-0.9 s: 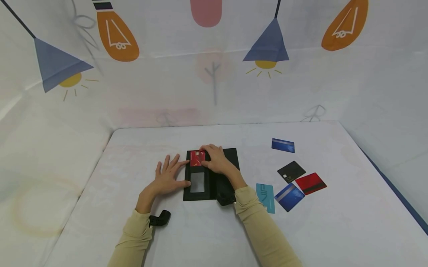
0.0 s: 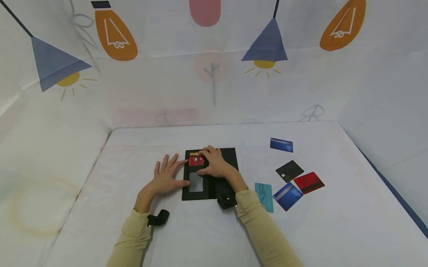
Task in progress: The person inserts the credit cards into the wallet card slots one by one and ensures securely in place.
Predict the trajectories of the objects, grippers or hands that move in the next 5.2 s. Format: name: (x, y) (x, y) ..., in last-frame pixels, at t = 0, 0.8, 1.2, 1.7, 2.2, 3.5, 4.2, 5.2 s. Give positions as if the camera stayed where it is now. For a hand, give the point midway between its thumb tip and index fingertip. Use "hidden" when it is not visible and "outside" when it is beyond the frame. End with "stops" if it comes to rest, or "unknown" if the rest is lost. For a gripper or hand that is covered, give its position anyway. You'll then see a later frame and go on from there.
right hand: (197, 165) (197, 167) (197, 168) (197, 169) (197, 169) (199, 166) (226, 150) (274, 140)

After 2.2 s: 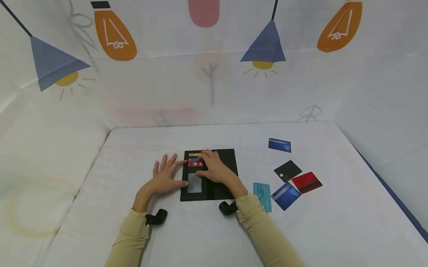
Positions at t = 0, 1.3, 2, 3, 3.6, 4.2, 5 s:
right hand: (196, 169) (198, 166) (224, 150) (272, 140) (280, 143) stops

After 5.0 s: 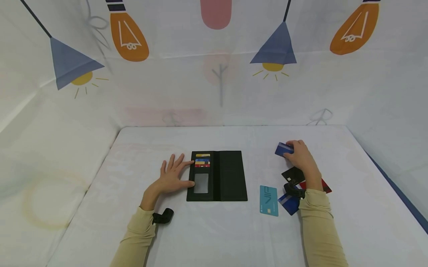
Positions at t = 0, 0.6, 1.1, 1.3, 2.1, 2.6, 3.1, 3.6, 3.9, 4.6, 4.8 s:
blue card with stripe: (286, 151) (287, 149) (281, 147) (277, 144) (257, 145) (244, 141) (234, 143) (231, 145) stops
right hand: (289, 149) (294, 141) (288, 139) (285, 138) (264, 139) (251, 136) (240, 138) (237, 141) stops

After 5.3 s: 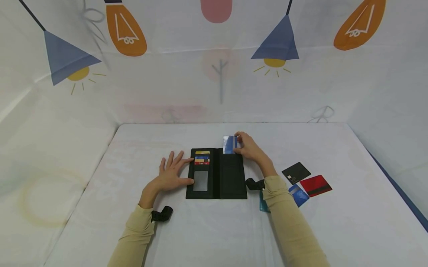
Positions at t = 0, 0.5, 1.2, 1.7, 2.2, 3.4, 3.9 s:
right hand: (235, 143) (233, 149) (233, 153) (232, 156) (233, 157) (237, 156) (262, 161)

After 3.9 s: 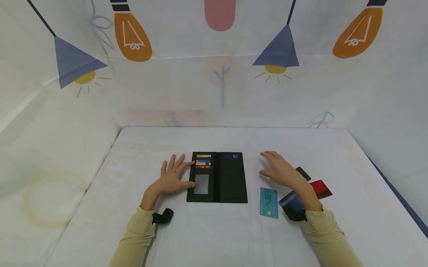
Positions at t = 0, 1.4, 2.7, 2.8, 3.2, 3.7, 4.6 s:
black chip card: (302, 174) (298, 176) (292, 168) (292, 167) (291, 165) (284, 160) (266, 153)
right hand: (263, 164) (303, 179) (298, 161) (298, 161) (299, 158) (291, 153) (271, 146)

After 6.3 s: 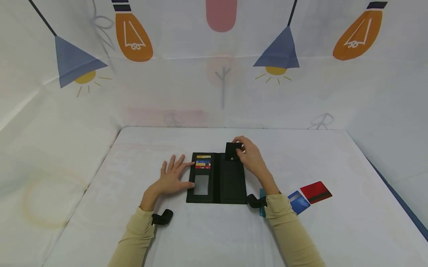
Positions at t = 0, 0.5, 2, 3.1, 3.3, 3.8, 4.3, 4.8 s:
black chip card: (233, 152) (232, 151) (232, 152) (233, 157) (232, 157) (232, 159) stops
right hand: (236, 147) (233, 147) (232, 148) (232, 155) (231, 158) (230, 163) stops

